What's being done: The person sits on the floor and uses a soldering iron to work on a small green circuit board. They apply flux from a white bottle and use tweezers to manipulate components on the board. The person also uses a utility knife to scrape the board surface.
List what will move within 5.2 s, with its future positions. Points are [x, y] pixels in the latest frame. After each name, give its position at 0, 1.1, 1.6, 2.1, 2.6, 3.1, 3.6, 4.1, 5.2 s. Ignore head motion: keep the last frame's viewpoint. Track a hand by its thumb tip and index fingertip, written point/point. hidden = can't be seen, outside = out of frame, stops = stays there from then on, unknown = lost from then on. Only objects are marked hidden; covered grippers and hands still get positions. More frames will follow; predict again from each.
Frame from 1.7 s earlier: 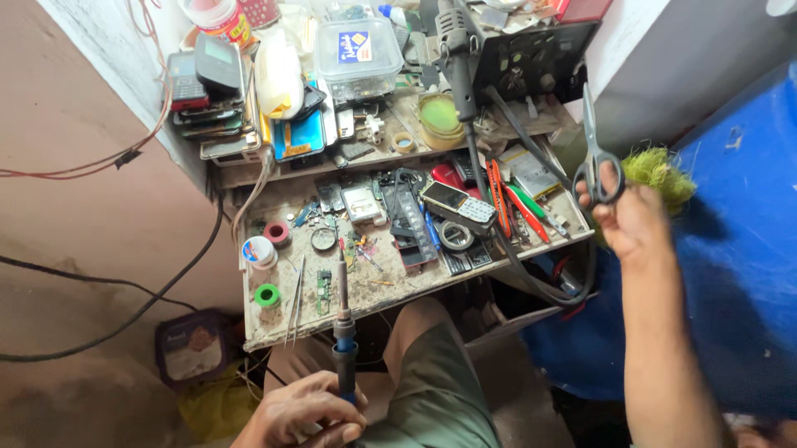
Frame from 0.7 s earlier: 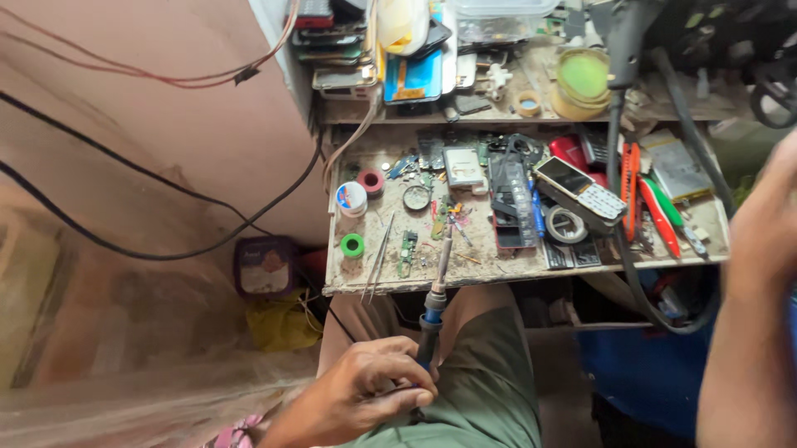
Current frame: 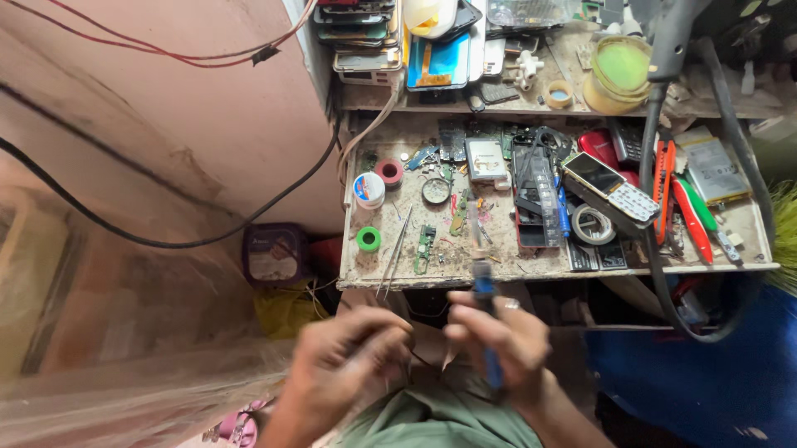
blue soldering iron: [484, 294] [553, 243] [555, 265] [517, 277] [506, 283] [501, 290] [498, 289] [496, 289] [488, 296]
metal tweezers: [395, 253] [503, 219] [498, 223] stops
left hand: [396, 339]/[404, 329] [391, 269]/[392, 252] [403, 271]/[411, 240] [410, 276]/[415, 243] [411, 282]/[415, 248] [412, 283]/[417, 252] [413, 282]/[416, 256] [411, 281]/[415, 255] [407, 277]/[416, 240]
right hand: [452, 327]/[462, 306] [518, 251]/[517, 249] [514, 288]/[531, 271] [524, 300]/[531, 272] [519, 294]/[525, 274] [510, 298]/[518, 289] [507, 294]/[513, 287] [506, 293]/[511, 287] [489, 308]/[499, 294]

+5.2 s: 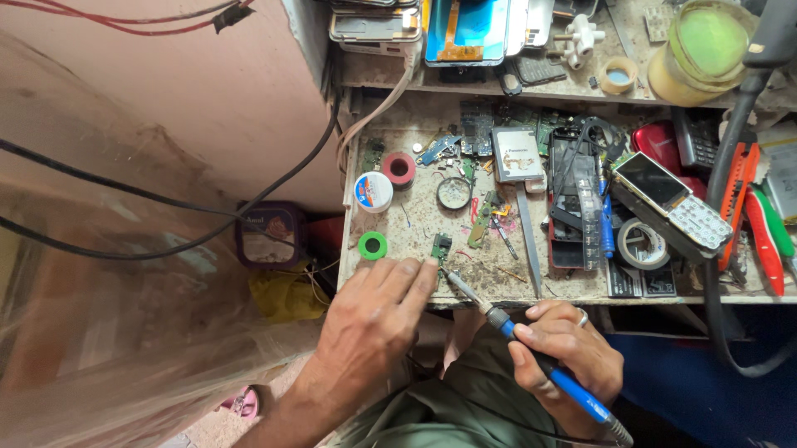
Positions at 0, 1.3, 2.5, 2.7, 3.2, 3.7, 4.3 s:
left hand: [414, 303]/[427, 260] [398, 315]/[417, 269] [400, 310]/[421, 268] [400, 313]/[421, 270] [399, 312]/[418, 268] [404, 301]/[420, 262] [402, 315]/[420, 267]
right hand: [510, 343]/[524, 329] [504, 344]/[518, 331] [505, 346]/[519, 335] [506, 343]/[519, 334] [517, 338]/[527, 330] [526, 335]/[534, 328] [513, 336]/[524, 326]

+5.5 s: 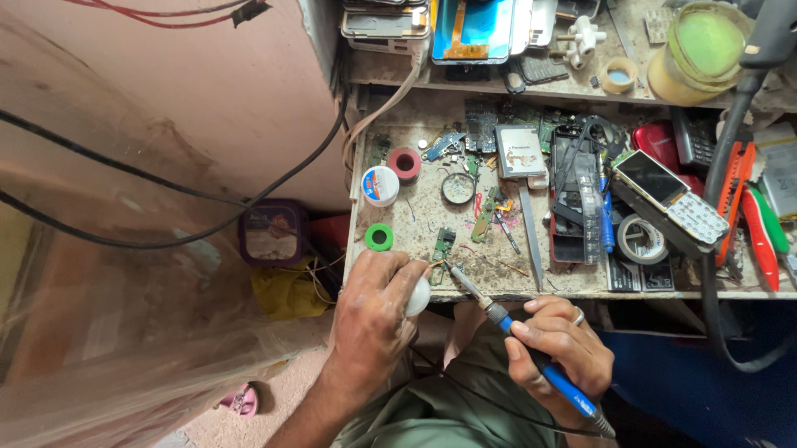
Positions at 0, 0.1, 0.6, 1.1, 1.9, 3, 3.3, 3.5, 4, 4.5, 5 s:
right hand: [506, 336]/[519, 329] [505, 337]/[519, 329] [506, 337]/[520, 328] [528, 331]/[536, 324] [509, 336]/[521, 328] [508, 337]/[519, 331] [508, 336]/[519, 330] [509, 337]/[520, 330] [516, 335]/[526, 328] [524, 331]/[533, 324] [509, 333]/[520, 326]

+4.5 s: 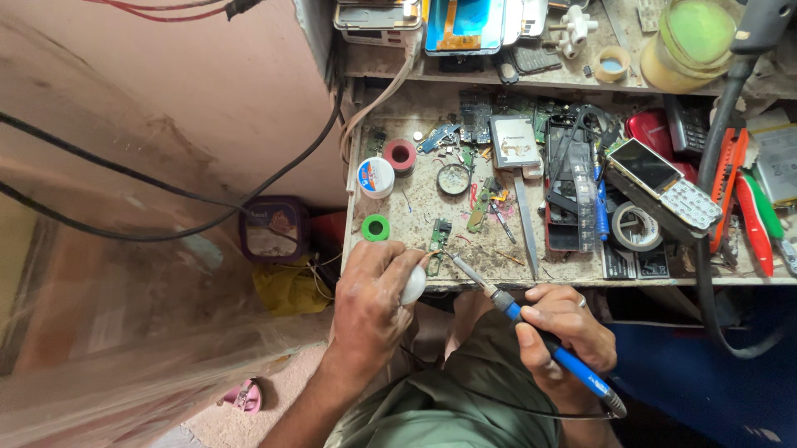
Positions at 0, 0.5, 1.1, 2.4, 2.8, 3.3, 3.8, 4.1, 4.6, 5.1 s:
left hand: [406, 290]/[422, 252] [406, 298]/[422, 254] [407, 293]/[422, 254] [413, 283]/[422, 251] [423, 277]/[422, 256] [409, 291]/[424, 254] [413, 288]/[423, 254] [412, 289]/[424, 254] [413, 289]/[423, 255] [418, 275]/[417, 258]
right hand: [519, 321]/[528, 314] [505, 323]/[516, 315] [500, 329]/[510, 323] [500, 326]/[510, 322] [514, 326]/[525, 318] [505, 323]/[516, 315] [504, 326]/[512, 316] stops

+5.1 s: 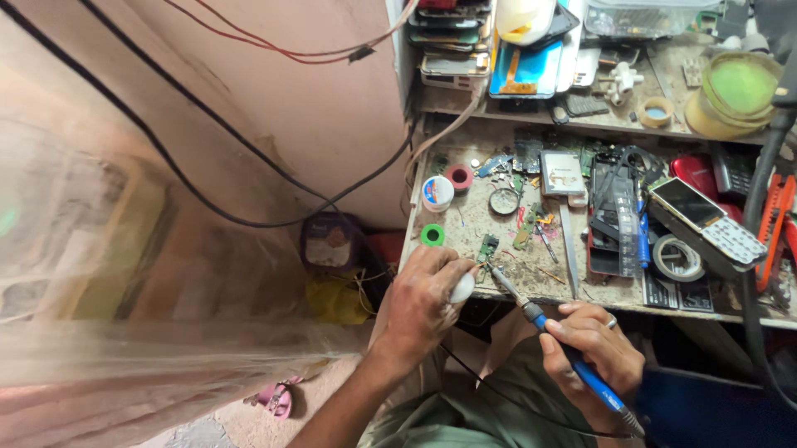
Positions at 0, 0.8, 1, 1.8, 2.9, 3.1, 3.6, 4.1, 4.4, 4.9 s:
right hand: [544, 331]/[552, 325] [545, 332]/[556, 331] [546, 332]/[556, 330] [560, 328]/[570, 322] [546, 323]/[556, 320] stops

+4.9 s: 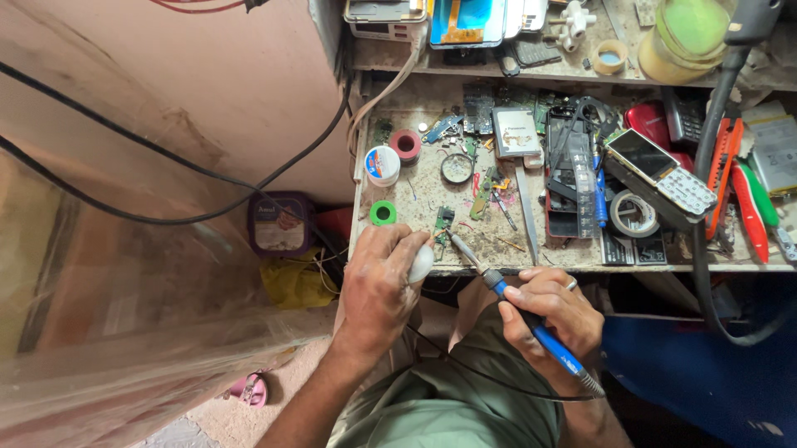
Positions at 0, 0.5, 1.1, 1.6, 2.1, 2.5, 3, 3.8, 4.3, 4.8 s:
right hand: [503, 298]/[512, 293] [516, 297]/[523, 292] [505, 300]/[513, 293] [508, 298]/[518, 295] [514, 294]/[524, 294] [512, 295]/[523, 292] [511, 291]/[519, 289] [512, 294]/[521, 294] [522, 295]/[530, 291] [512, 293]/[523, 292]

